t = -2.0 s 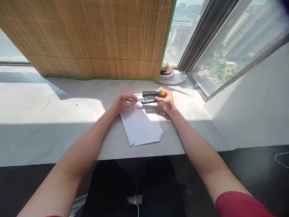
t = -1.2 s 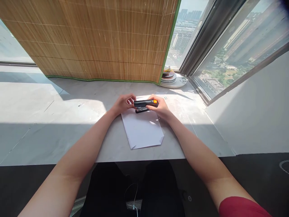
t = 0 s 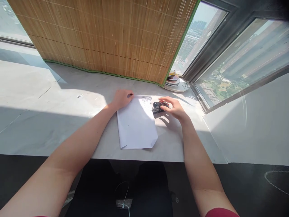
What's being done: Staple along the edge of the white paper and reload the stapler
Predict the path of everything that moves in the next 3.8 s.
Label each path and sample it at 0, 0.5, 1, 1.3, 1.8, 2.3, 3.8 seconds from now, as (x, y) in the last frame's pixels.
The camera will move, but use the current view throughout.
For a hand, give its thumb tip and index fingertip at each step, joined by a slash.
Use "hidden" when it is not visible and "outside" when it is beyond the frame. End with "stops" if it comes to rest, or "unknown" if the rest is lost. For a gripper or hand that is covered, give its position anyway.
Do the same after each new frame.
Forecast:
black stapler with orange button: (160, 107) (160, 108) (156, 108) (155, 109) (158, 109) (161, 110) (167, 121)
left hand: (134, 96)/(133, 97) (143, 119)/(149, 116) (145, 123)/(150, 115) (145, 123)/(150, 115) (144, 124)/(149, 118) (145, 122)/(152, 116) (123, 85)/(120, 93)
right hand: (160, 107)/(157, 102) (156, 109)/(153, 104) (153, 101)/(152, 107) (152, 102)/(152, 108) (148, 106)/(149, 109) (163, 112)/(162, 110) (189, 118)/(187, 124)

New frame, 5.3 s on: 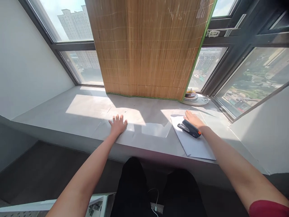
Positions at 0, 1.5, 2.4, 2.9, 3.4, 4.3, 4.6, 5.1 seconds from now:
black stapler with orange button: (190, 128) (190, 128) (142, 125) (162, 125) (162, 125) (162, 128) (160, 128) (140, 132)
white paper with folded corners: (192, 138) (192, 138) (143, 132) (162, 133) stops
left hand: (126, 120)/(123, 116) (123, 119)/(122, 116) (122, 119)/(122, 116) (125, 119)/(125, 117) (155, 135)/(153, 127) (144, 122)/(148, 122) (130, 122)/(137, 117) (125, 125)/(131, 118)
right hand: (185, 117)/(183, 113) (172, 115)/(173, 119) (146, 123)/(144, 122) (164, 124)/(160, 122) (164, 130)/(163, 124) (169, 130)/(168, 126) (161, 130)/(160, 127) (142, 137)/(136, 136)

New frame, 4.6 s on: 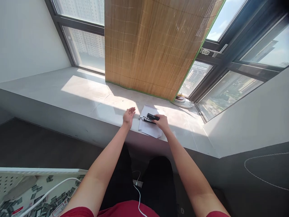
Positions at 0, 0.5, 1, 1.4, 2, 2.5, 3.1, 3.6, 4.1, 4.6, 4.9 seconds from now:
black stapler with orange button: (151, 119) (135, 118) (153, 116) (157, 120) stops
short strip of staples: hidden hidden (125, 114) (133, 116) (159, 112) (178, 109) (173, 111) stops
left hand: (127, 109)/(134, 106) (122, 111)/(128, 106) (122, 112)/(127, 108) (129, 110)/(137, 109) (147, 106)/(156, 111) (137, 115)/(133, 110) (136, 113)/(134, 111) (137, 104)/(139, 104) (138, 108)/(140, 108) (147, 113)/(150, 112) (147, 116)/(149, 116)
right hand: (152, 120)/(152, 117) (136, 121)/(132, 120) (152, 118)/(153, 115) (157, 121)/(157, 118) (153, 117)/(151, 117) (176, 111)/(175, 111) (175, 121)/(174, 122) (175, 121)/(174, 122) (175, 120)/(174, 122) (159, 120)/(161, 119) (160, 121)/(161, 118)

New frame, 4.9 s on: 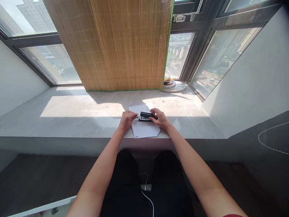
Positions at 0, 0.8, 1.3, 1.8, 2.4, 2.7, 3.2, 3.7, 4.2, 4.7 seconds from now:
black stapler with orange button: (148, 116) (147, 117) (149, 121) (164, 105) (164, 106) (165, 107) (165, 108) (164, 108) stops
white paper with folded corners: (144, 122) (144, 122) (144, 122) (147, 121) (148, 123) (148, 123) (148, 125) (148, 124) stops
left hand: (136, 116)/(138, 115) (137, 118)/(139, 117) (141, 124)/(141, 115) (142, 104)/(143, 103) (143, 103)/(144, 103) (144, 103)/(144, 104) (149, 112)/(150, 110) (153, 118)/(160, 115) stops
right hand: (150, 118)/(150, 114) (149, 119)/(148, 114) (150, 122)/(148, 117) (164, 108)/(165, 104) (164, 106)/(164, 103) (165, 107)/(165, 106) (161, 108)/(158, 105) (161, 108)/(156, 106) (161, 109)/(155, 107) (160, 110)/(155, 108)

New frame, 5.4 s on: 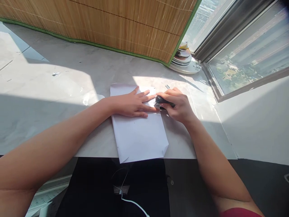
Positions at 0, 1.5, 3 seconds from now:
black stapler with orange button: (164, 102) (157, 104) (164, 111)
white paper with folded corners: (139, 123) (156, 123) (163, 124)
left hand: (147, 116)/(157, 112) (94, 32)/(97, 68) (43, 91)/(42, 82)
right hand: (161, 103)/(154, 100) (153, 108)/(152, 96) (182, 107)/(176, 102)

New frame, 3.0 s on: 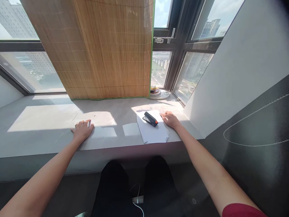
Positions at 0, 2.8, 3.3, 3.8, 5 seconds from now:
black stapler with orange button: (150, 119) (150, 119) (151, 120) (127, 123) (130, 121)
white paper with folded corners: (152, 127) (152, 127) (152, 127) (128, 131) (131, 130)

